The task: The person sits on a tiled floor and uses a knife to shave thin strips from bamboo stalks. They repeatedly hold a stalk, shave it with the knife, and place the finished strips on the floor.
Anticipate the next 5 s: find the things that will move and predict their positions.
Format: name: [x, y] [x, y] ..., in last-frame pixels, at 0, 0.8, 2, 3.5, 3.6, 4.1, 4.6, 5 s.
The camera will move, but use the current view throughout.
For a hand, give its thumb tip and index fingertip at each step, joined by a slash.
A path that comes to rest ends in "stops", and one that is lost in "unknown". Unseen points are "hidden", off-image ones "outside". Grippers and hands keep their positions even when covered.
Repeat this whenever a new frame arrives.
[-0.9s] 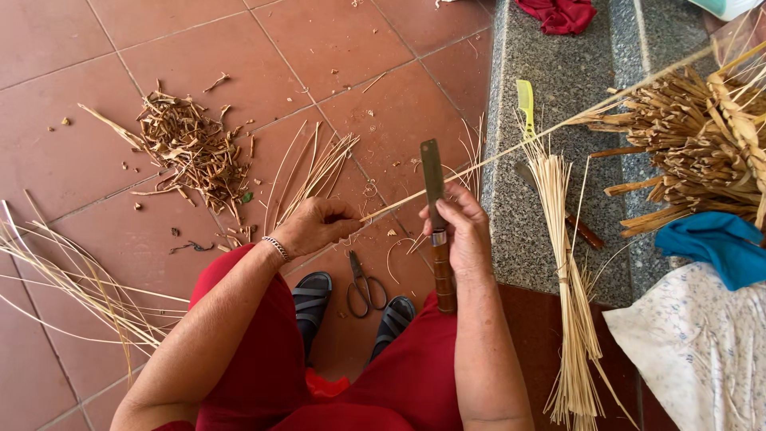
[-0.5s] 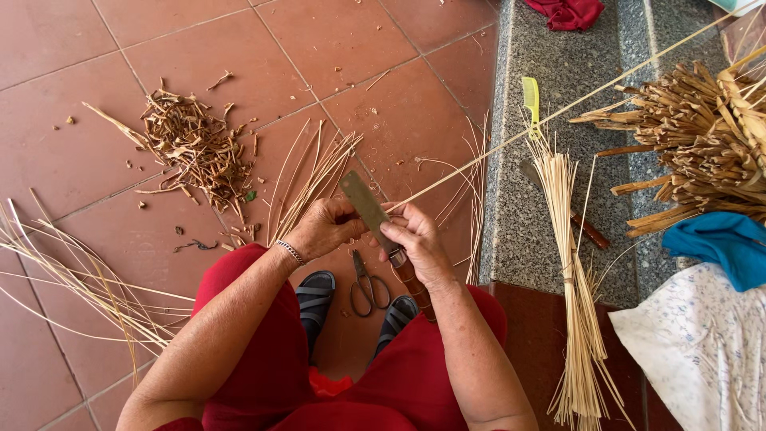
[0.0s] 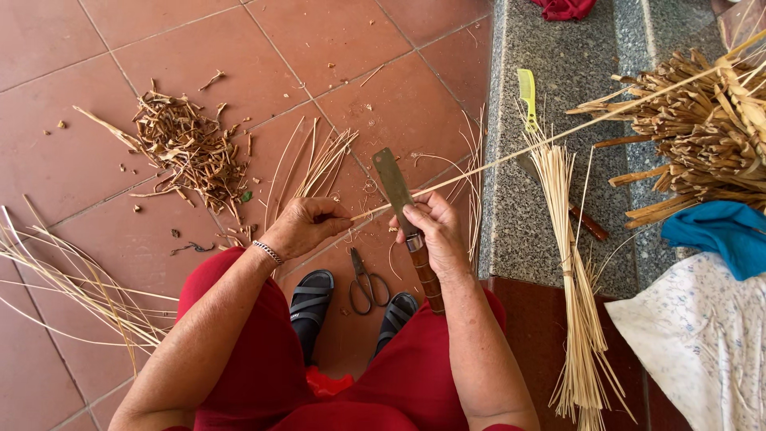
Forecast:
wooden-handled knife: [410, 232] [435, 219] [427, 219] [492, 221] [510, 221] [392, 223] [432, 216] [398, 228]
long thin bamboo strip: [551, 140] [524, 163] [382, 194] [282, 195] [268, 180] [422, 171] [451, 159] [473, 142]
left hand: [347, 226]/[347, 224] [316, 214]/[321, 201] [320, 216]/[319, 198] [253, 200]/[251, 193] [246, 189]/[244, 181] [345, 200]/[349, 196] [338, 210]/[340, 214] [347, 212]/[352, 217]
right hand: [407, 206]/[405, 201] [438, 191]/[440, 188] [429, 192]/[431, 188] [512, 196]/[516, 190] [529, 195]/[533, 190] [390, 200]/[384, 183] [434, 193]/[432, 174] [394, 204]/[391, 194]

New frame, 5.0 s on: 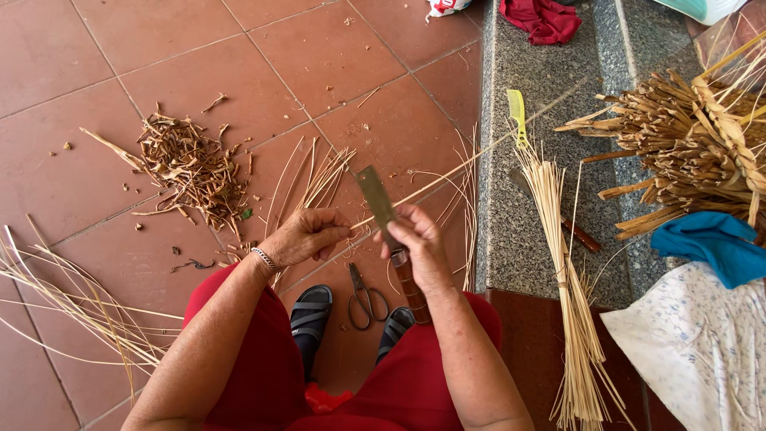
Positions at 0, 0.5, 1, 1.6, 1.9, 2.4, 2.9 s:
wooden-handled knife: [395, 245] [388, 243] [424, 232] [421, 233] [443, 230] [474, 231] [486, 212]
long thin bamboo strip: [464, 164] [477, 165] [468, 187] [344, 219] [332, 219] [287, 223] [156, 211]
left hand: [347, 231]/[351, 236] [348, 228]/[349, 216] [315, 225]/[315, 223] [325, 227]/[327, 226] [293, 228]/[293, 233] [263, 227]/[266, 230] [161, 227]/[162, 223]
right hand: [391, 223]/[388, 214] [387, 221]/[388, 210] [429, 209]/[431, 200] [426, 210]/[428, 202] [449, 208]/[452, 200] [486, 207]/[490, 200] [496, 191]/[502, 184]

